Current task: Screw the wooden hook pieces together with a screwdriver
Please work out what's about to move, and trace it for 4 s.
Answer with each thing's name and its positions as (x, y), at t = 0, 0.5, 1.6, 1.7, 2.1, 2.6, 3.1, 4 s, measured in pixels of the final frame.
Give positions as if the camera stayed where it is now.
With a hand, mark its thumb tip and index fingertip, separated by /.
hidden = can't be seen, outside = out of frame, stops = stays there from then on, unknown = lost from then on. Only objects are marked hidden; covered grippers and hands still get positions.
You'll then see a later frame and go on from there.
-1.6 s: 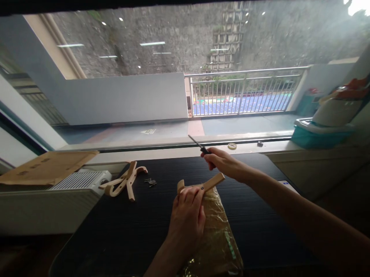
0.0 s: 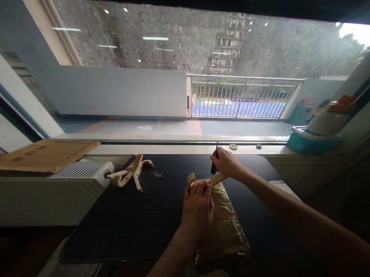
black-handled screwdriver: (216, 156) (213, 157) (220, 172) (219, 172) (216, 170) (218, 170) (212, 172) (214, 169)
right hand: (210, 160)/(211, 162) (208, 160)/(209, 162) (221, 175)/(219, 178) (221, 175)/(218, 178) (220, 170)/(214, 176) (221, 171)/(216, 175) (215, 172)/(212, 177) (215, 170)/(212, 171)

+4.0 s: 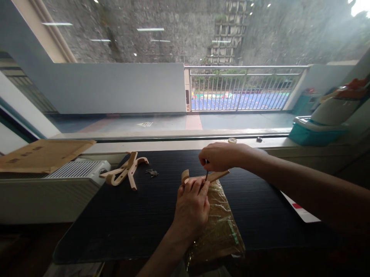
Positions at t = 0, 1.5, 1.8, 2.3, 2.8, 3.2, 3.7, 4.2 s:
black-handled screwdriver: (208, 165) (210, 164) (220, 154) (214, 167) (217, 168) (238, 163) (240, 178) (230, 181)
curved wooden hook: (205, 178) (205, 178) (205, 178) (203, 178) (204, 177) (207, 179) (205, 191) (205, 192)
tape-wrapped block: (214, 220) (214, 220) (214, 220) (214, 220) (214, 220) (197, 209) (187, 200) (187, 200)
left hand: (207, 196)/(212, 182) (206, 197)/(212, 181) (205, 196)/(211, 182) (204, 194)/(211, 181) (204, 193)/(209, 182) (227, 256)/(231, 227) (186, 219)/(180, 186) (185, 220)/(179, 187)
right hand: (210, 167)/(207, 167) (215, 165)/(211, 168) (221, 156)/(221, 158) (216, 173)/(213, 176) (217, 171)/(216, 176) (239, 164)/(234, 169) (229, 176)/(225, 182) (225, 176)/(222, 183)

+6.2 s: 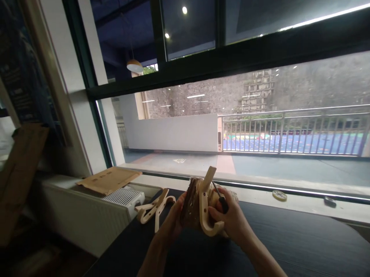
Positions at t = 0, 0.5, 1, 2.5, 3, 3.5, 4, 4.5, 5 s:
black-handled screwdriver: (232, 215) (223, 221) (234, 231) (228, 236) (228, 235) (227, 237) stops
curved wooden hook: (204, 206) (212, 231) (205, 217) (211, 226) (212, 226) (212, 229) stops
tape-wrapped block: (207, 205) (215, 205) (215, 205) (212, 204) stops
left hand: (182, 200)/(192, 193) (207, 231)/(198, 200) (207, 221)/(199, 205) (211, 225)/(197, 201) (211, 225)/(196, 200) (211, 226)/(196, 200) (211, 228)/(199, 204) (211, 228)/(199, 207) (211, 228)/(198, 204)

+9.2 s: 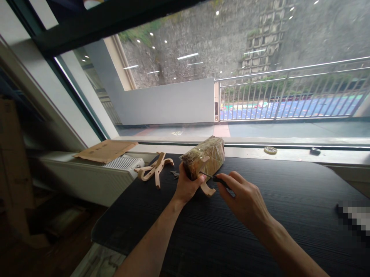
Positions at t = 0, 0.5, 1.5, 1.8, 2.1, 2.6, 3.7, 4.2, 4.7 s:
black-handled screwdriver: (215, 178) (215, 179) (216, 179) (216, 178) (216, 179) (215, 179) (215, 177) (240, 191) (251, 200)
smartphone: (356, 220) (356, 220) (356, 220) (356, 220) (356, 220) (356, 220) (356, 220) (356, 220) outside
right hand: (221, 184)/(216, 177) (221, 184)/(216, 178) (222, 184)/(218, 177) (221, 184)/(219, 179) (223, 185)/(218, 179) (222, 186)/(220, 178) (220, 182)/(219, 178) (247, 197)/(248, 200) outside

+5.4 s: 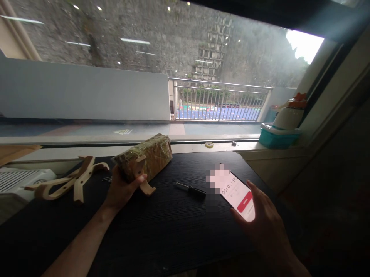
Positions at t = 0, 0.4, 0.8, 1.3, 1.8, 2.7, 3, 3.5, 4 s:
black-handled screwdriver: (190, 189) (190, 189) (190, 189) (190, 189) (190, 189) (164, 169) (163, 175) (155, 183) (154, 184)
smartphone: (236, 194) (202, 188) (201, 185) (201, 184) (236, 182) (228, 180) stops
right hand: (236, 204)/(247, 180) (204, 200)/(222, 179) (201, 196)/(220, 176) (200, 195)/(219, 176) (235, 188)/(250, 174) (170, 164)/(166, 171) (165, 182)/(160, 174) (158, 187)/(152, 178) (158, 189)/(149, 180)

